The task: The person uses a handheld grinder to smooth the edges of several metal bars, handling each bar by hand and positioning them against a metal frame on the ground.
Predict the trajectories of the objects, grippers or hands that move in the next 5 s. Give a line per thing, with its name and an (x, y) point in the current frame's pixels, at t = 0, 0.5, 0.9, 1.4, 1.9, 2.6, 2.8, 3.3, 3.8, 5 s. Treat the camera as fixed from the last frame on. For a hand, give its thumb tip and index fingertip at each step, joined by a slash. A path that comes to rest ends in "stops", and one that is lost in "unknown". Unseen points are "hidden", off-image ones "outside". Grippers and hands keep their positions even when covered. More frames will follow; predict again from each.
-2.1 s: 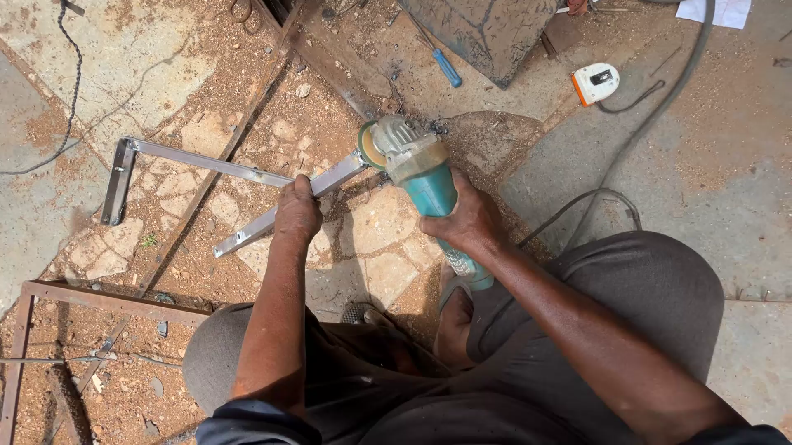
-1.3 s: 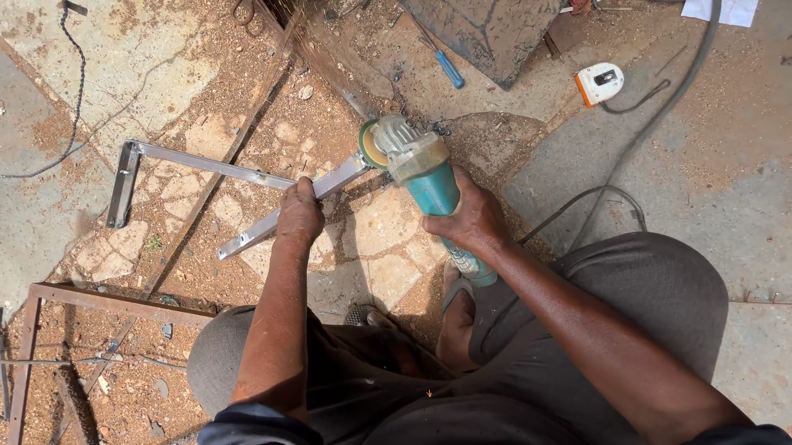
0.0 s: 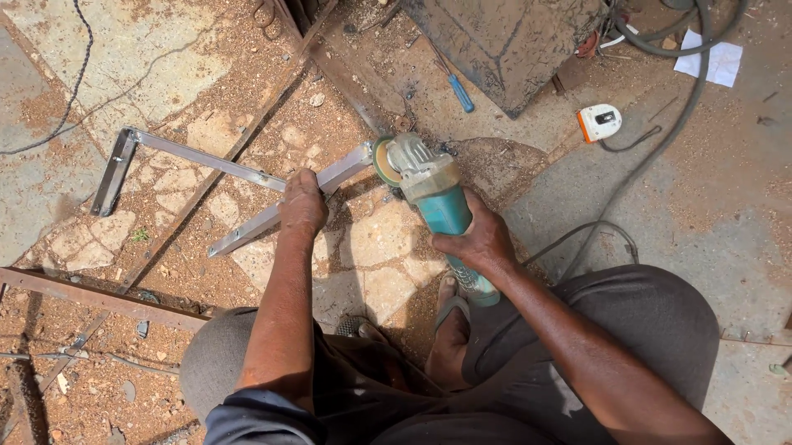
teal angle grinder: (439, 204) (432, 207) (472, 185) (462, 203) (422, 211) (440, 207) (448, 205) (447, 203) (446, 201) (445, 191)
L-shaped silver metal bar: (308, 192) (314, 189) (324, 190) (336, 214) (340, 219) stops
left hand: (314, 201)/(311, 179) (311, 196)/(313, 173) (314, 162)/(331, 186) (361, 209)/(348, 176) (431, 223)/(442, 226) (453, 219)/(458, 217) (457, 219)/(461, 213) (461, 222)/(458, 216) (463, 218)/(457, 218) (457, 205)/(460, 211)
right hand: (435, 239)/(451, 190) (424, 246)/(446, 195) (454, 226)/(488, 178) (457, 239)/(483, 184) (424, 234)/(433, 195) (450, 226)/(454, 185) (460, 224)/(462, 183) (456, 220)/(462, 182) (450, 227)/(459, 187) (455, 222)/(462, 173)

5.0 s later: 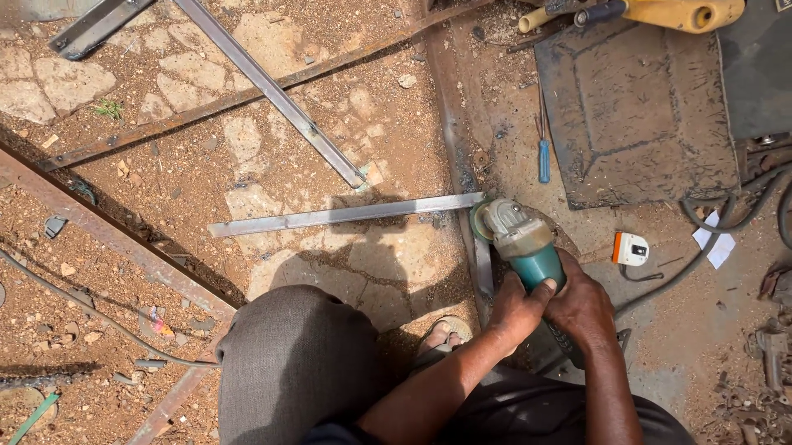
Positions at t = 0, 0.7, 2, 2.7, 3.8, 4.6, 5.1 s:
teal angle grinder: (532, 257) (528, 252) (532, 237) (529, 243) (535, 257) (531, 263) (536, 253)
left hand: (551, 282)/(531, 278) (548, 272)/(526, 270) (385, 242)/(388, 203) (390, 234)/(389, 201) (397, 222)/(388, 196) (403, 214)/(390, 194) (403, 214)/(388, 192)
right hand: (537, 293)/(557, 250) (534, 286)/(553, 251) (529, 278)/(558, 233) (525, 282)/(552, 236) (520, 295)/(546, 252) (520, 297)/(549, 255) (526, 286)/(549, 249)

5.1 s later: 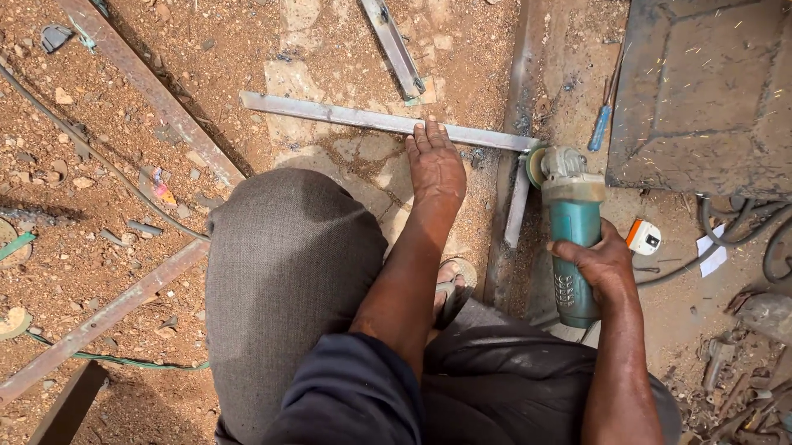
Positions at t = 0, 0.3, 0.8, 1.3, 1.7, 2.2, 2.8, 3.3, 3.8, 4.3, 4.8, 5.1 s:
teal angle grinder: (573, 222) (574, 223) (580, 209) (587, 213) (580, 230) (580, 222) (582, 228) (585, 223) (589, 217) (590, 219) (578, 215) (579, 221)
right hand: (556, 251)/(584, 223) (554, 256)/(584, 224) (563, 242)/(592, 215) (569, 243)/(595, 217) (560, 262)/(591, 229) (559, 253)/(590, 222) (560, 260)/(593, 225) (563, 257)/(597, 220) (568, 248)/(599, 218) (566, 252)/(604, 212) (555, 250)/(602, 207) (557, 253)/(591, 218)

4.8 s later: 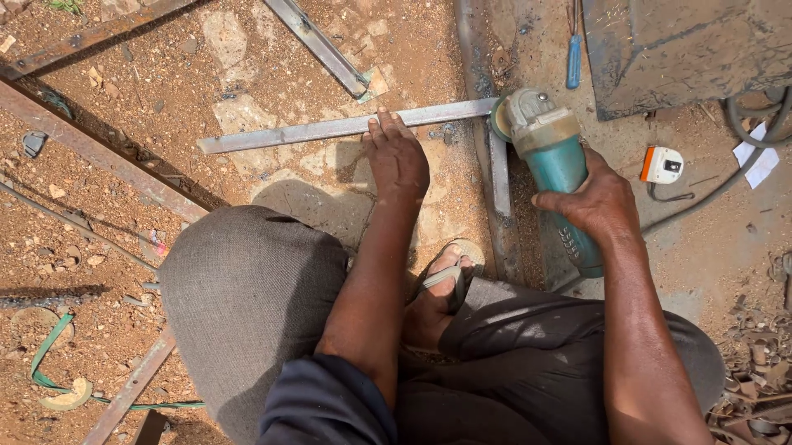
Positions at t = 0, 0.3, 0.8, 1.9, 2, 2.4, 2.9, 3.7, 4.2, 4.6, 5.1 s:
teal angle grinder: (554, 163) (556, 169) (554, 167) (559, 167) (556, 165) (557, 167) (551, 143) (560, 151) (576, 201) (595, 204) (576, 218)
L-shaped silver metal bar: (381, 122) (381, 121) (379, 119) (391, 108) (389, 109) (389, 107) (382, 108) (384, 108) (376, 125) (382, 137) (362, 123)
left hand: (406, 143)/(391, 115) (409, 145)/(394, 115) (406, 139)/(391, 110) (401, 138)/(394, 98) (399, 138)/(393, 98) (398, 138)/(389, 96) (397, 133)/(385, 96) (394, 140)/(386, 103) (393, 125)/(396, 108) (389, 134)/(385, 131) (377, 117)/(373, 114)
right hand: (536, 207)/(581, 147) (537, 211)/(572, 161) (536, 203)/(569, 158) (542, 203)/(569, 167) (542, 202)/(564, 168) (543, 202)/(558, 172) (538, 184)/(567, 146) (546, 187)/(561, 155) (560, 238)/(582, 200) (568, 237)/(610, 195) (554, 254)/(593, 211)

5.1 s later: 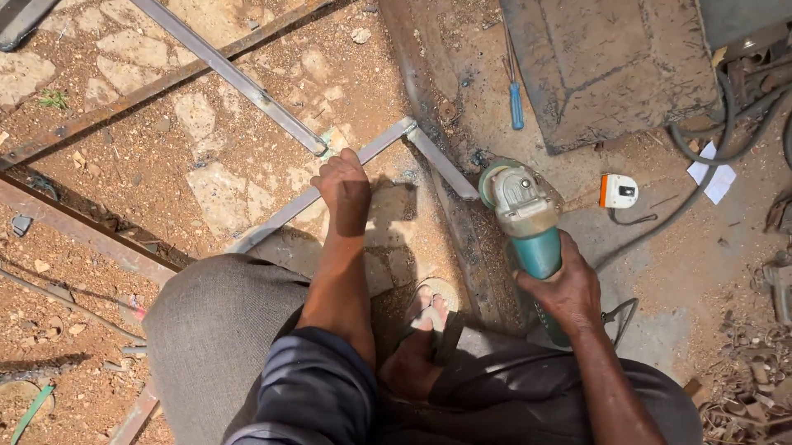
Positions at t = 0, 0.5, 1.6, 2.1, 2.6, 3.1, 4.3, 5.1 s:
teal angle grinder: (533, 239) (524, 250) (515, 255) (545, 249) (536, 252) (525, 242) (561, 188) (553, 169)
L-shaped silver metal bar: (337, 174) (337, 177) (339, 179) (340, 176) (337, 176) (332, 168) (266, 163) outside
left hand: (349, 167)/(346, 166) (350, 170)/(352, 171) (331, 159)/(336, 163) (355, 164)/(356, 171) (354, 163)/(350, 164) (367, 162)/(345, 162) (266, 165)/(262, 169) outside
right hand: (518, 275)/(549, 231) (517, 292)/(549, 239) (515, 299)/(545, 240) (528, 292)/(563, 243) (514, 290)/(552, 244) (512, 274)/(533, 242) (534, 222)/(560, 190) (526, 199)/(555, 168)

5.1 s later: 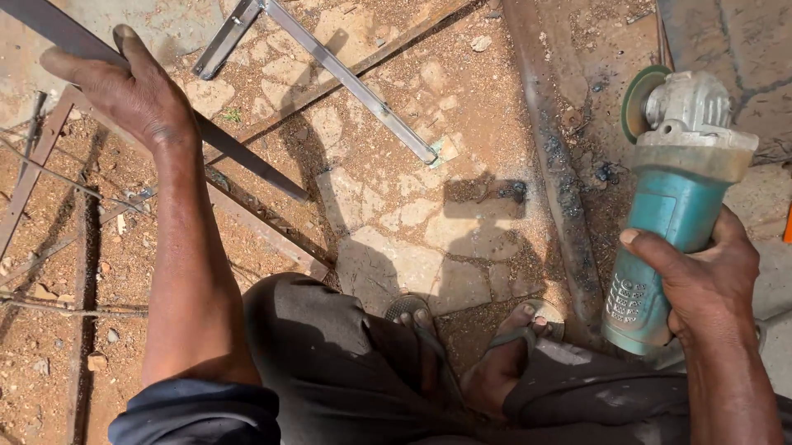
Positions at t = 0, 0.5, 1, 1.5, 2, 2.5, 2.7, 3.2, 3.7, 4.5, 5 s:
teal angle grinder: (674, 208) (675, 202) (641, 225) (578, 239) (540, 248) (532, 249) (533, 248) (535, 246) (528, 243) (583, 216) (607, 198)
L-shaped silver metal bar: (136, 84) (121, 115) (226, 99) (288, 83) (294, 70) (313, 78) (319, 88) (334, 85) (315, 90) (313, 123) (237, 89)
left hand: (118, 56)/(40, 58) (69, 88)/(142, 92) (153, 55)/(208, 75) (231, 35)/(265, 54) (251, 35)/(283, 52) (265, 25)/(293, 49) (272, 29)/(295, 46) (280, 10)/(291, 26) (272, 32)/(300, 53) (277, 45)/(326, 90) (193, 17)/(235, 43)
right hand: (634, 240)/(680, 206) (634, 234)/(675, 194) (605, 264)/(651, 214) (560, 288)/(599, 221) (540, 290)/(573, 223) (535, 289)/(566, 224) (536, 289)/(569, 226) (529, 288)/(570, 221) (523, 277)/(531, 209) (556, 225)/(588, 174) (576, 243)/(634, 180)

